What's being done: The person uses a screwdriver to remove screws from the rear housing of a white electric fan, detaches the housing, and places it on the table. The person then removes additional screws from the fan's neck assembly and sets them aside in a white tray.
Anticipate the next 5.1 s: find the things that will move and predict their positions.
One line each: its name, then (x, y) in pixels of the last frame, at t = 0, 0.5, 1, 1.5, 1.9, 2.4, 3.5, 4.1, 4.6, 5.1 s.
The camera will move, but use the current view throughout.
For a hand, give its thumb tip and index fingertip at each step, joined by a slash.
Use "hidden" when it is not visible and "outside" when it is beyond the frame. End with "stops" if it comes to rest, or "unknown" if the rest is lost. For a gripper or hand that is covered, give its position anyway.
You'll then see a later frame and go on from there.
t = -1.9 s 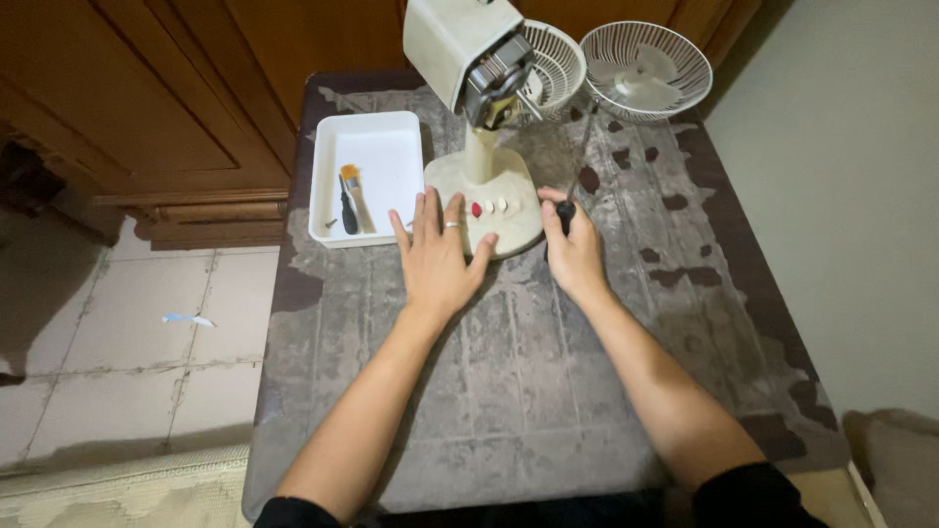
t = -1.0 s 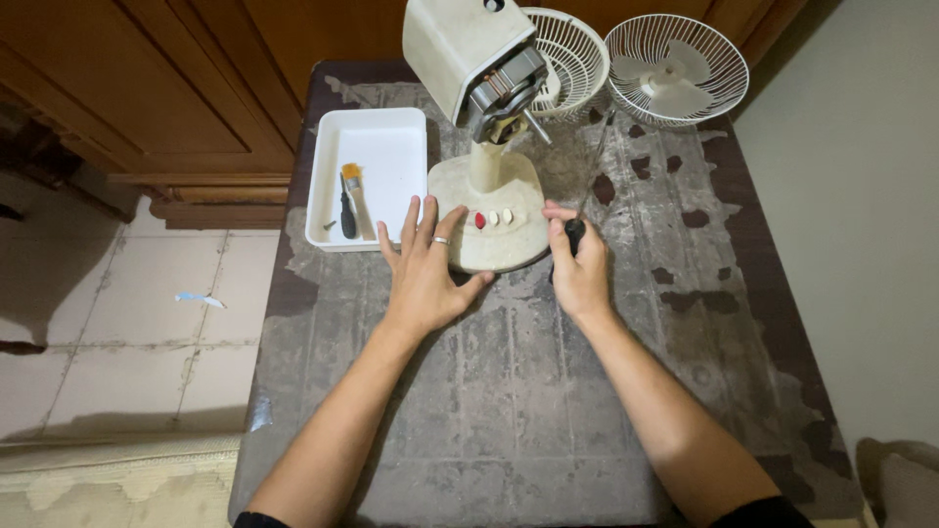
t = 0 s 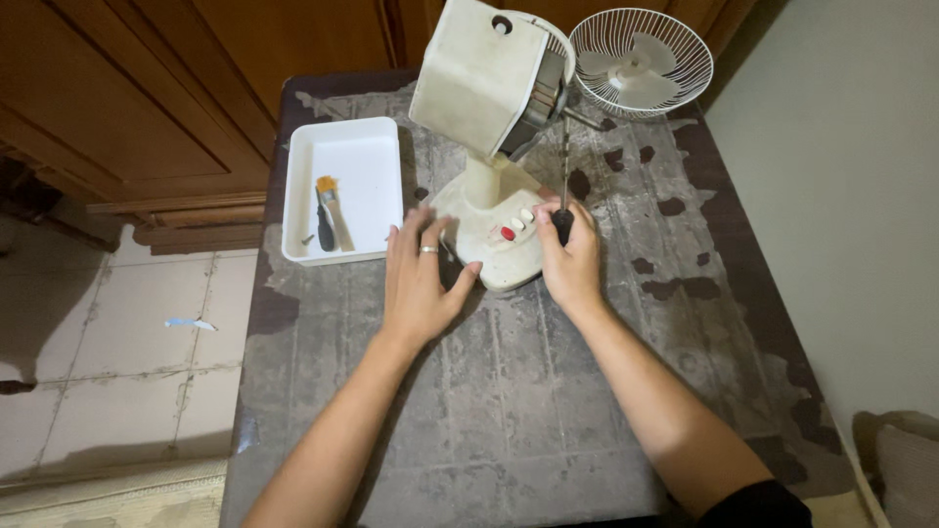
white electric fan body: (484, 147) (487, 146) (490, 148) (500, 154) (511, 155) (524, 145) (484, 113) (496, 110) (488, 115) (508, 85)
black and red screwdriver: (563, 205) (566, 219) (562, 225) (570, 239) (558, 252) (596, 202) (576, 194) (594, 173) (631, 116) (763, 11)
left hand: (476, 266)/(445, 216) (497, 288)/(442, 203) (486, 278)/(450, 231) (487, 282)/(445, 227) (492, 278)/(454, 234) (496, 265)/(480, 243) (498, 159)/(463, 144) (498, 147)/(428, 123) (549, 110)/(502, 16) (571, 64)/outside
right hand: (542, 214)/(542, 213) (540, 232)/(545, 226) (539, 234)/(538, 220) (546, 251)/(538, 247) (531, 259)/(527, 234) (574, 207)/(553, 207) (551, 202)/(544, 201) (573, 207)/(571, 167) (620, 169)/(659, 125) outside

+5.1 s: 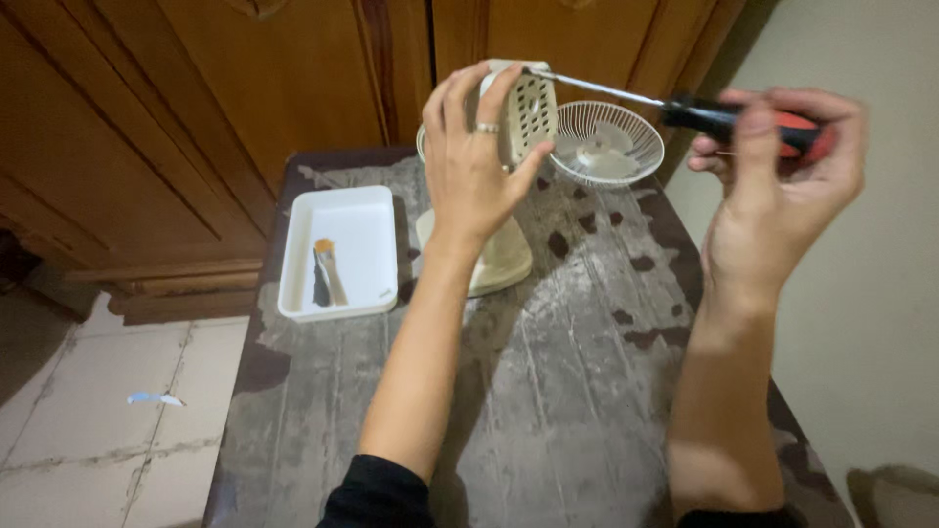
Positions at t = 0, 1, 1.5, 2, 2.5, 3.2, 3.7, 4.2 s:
black and red screwdriver: (690, 111) (710, 134) (705, 134) (703, 137) (686, 132) (690, 131) (688, 130) (698, 123)
right hand: (756, 101)/(775, 101) (796, 107)/(811, 123) (791, 113)/(804, 125) (783, 112)/(801, 127) (758, 129)/(770, 126) (785, 106)/(770, 128) (770, 114)/(773, 124) (758, 125)/(807, 101)

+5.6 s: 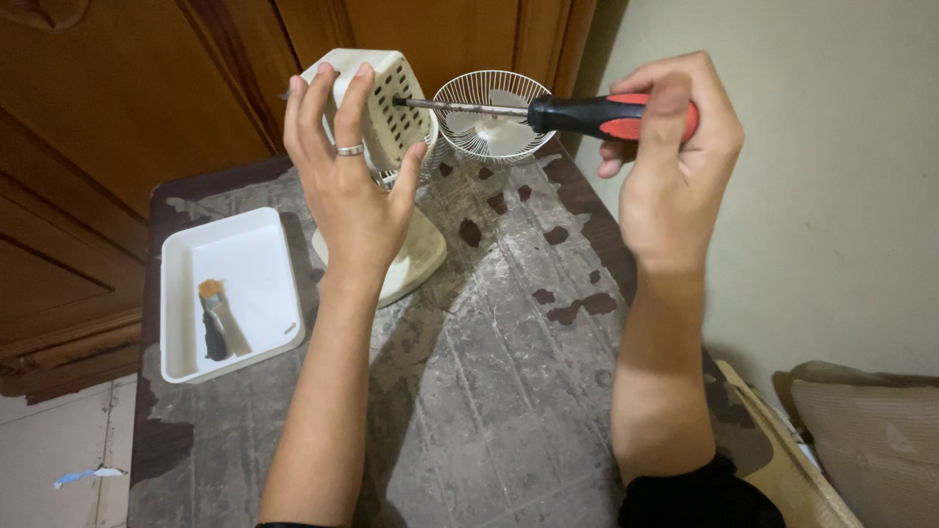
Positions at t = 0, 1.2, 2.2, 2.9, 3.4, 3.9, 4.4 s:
right hand: (667, 87)/(630, 101) (639, 73)/(652, 70) (654, 74)/(642, 90) (622, 88)/(657, 60) (626, 89)/(652, 68) (632, 94)/(633, 77) (620, 97)/(645, 65)

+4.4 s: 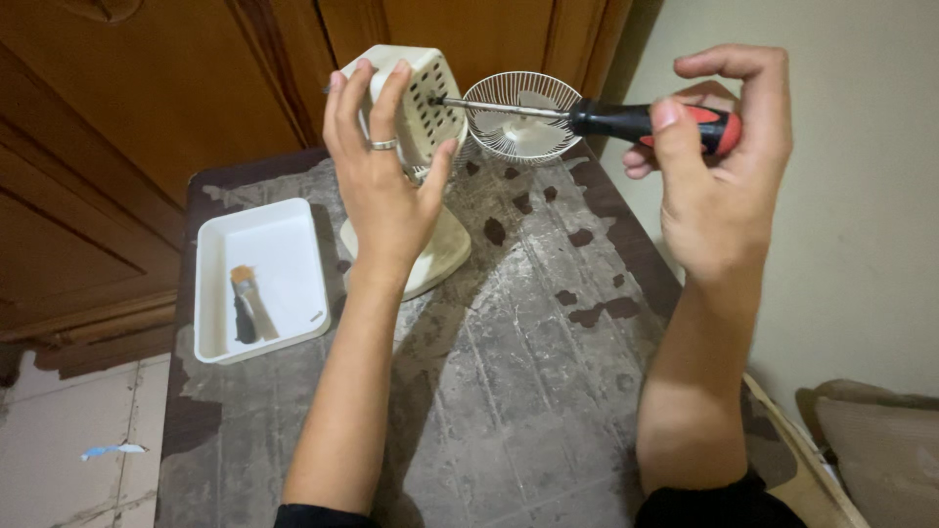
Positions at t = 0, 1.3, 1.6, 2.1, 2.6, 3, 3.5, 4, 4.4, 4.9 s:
black and red screwdriver: (590, 117) (579, 130) (582, 123) (586, 124) (585, 119) (580, 111) (570, 113) (567, 112) (556, 106) (559, 103)
small metal screw: (433, 100) (442, 98) (444, 96) (446, 96) (457, 93) (453, 89) (436, 89) (431, 101) (414, 96) (406, 90)
left hand: (452, 142)/(401, 73) (452, 143)/(404, 72) (450, 143)/(401, 68) (444, 145)/(393, 70) (442, 145)/(390, 71) (442, 141)/(388, 68) (441, 141)/(383, 62) (433, 157)/(393, 58) (438, 153)/(401, 58) (430, 141)/(387, 62)
right hand: (666, 99)/(694, 68) (639, 126)/(639, 111) (641, 124)/(653, 96) (650, 107)/(645, 100) (629, 124)/(643, 86) (619, 124)/(648, 69) (635, 99)/(630, 90) (634, 86)/(632, 88) (629, 68)/(633, 73) (649, 62)/(652, 61)

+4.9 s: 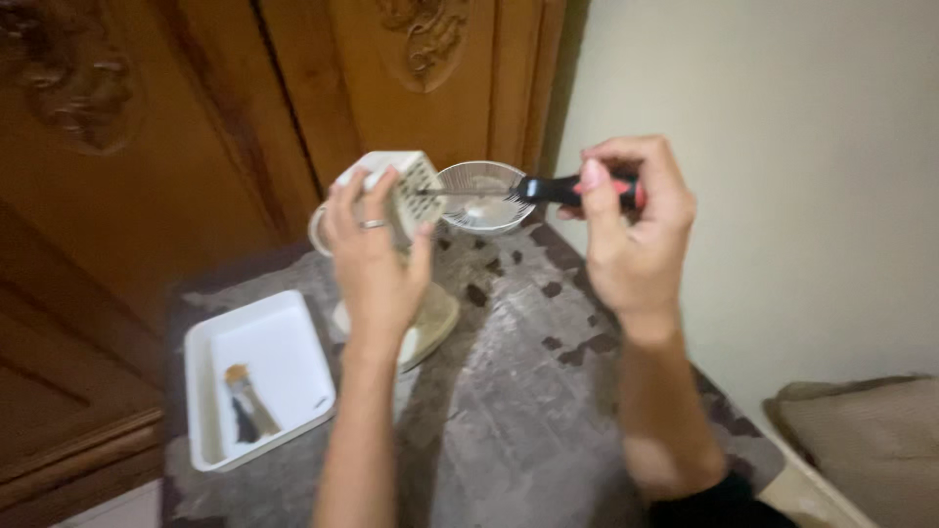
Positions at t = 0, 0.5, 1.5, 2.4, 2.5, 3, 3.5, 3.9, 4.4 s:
black and red screwdriver: (534, 191) (541, 196) (545, 193) (547, 197) (546, 202) (546, 199) (547, 203) (547, 204) (554, 208)
right hand: (593, 160)/(594, 158) (606, 168)/(610, 169) (601, 186)/(617, 156) (604, 172)/(599, 163) (598, 177)/(598, 164) (594, 188)/(609, 164) (614, 178)/(600, 177) (601, 193)/(601, 179) (596, 200)/(604, 160)

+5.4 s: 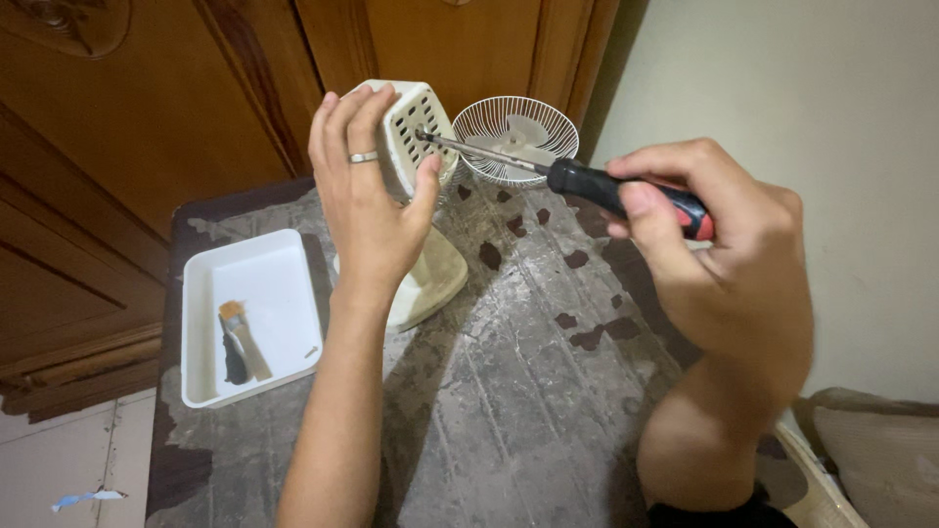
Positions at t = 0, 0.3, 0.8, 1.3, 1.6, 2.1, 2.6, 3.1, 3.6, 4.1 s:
black and red screwdriver: (565, 176) (571, 173) (576, 173) (574, 169) (575, 162) (575, 164) (576, 159) (584, 161) (587, 165) (586, 169)
small metal screw: (421, 133) (423, 134) (427, 134) (428, 133) (430, 128) (424, 133) (424, 132) (436, 132) stops
right hand: (632, 179)/(625, 165) (623, 205)/(646, 159) (640, 155)/(634, 137) (611, 172)/(633, 137) (605, 186)/(640, 153) (643, 139)/(654, 97) (645, 153)/(659, 114) (639, 191)/(672, 114) (644, 176)/(660, 121) (662, 158)/(668, 122)

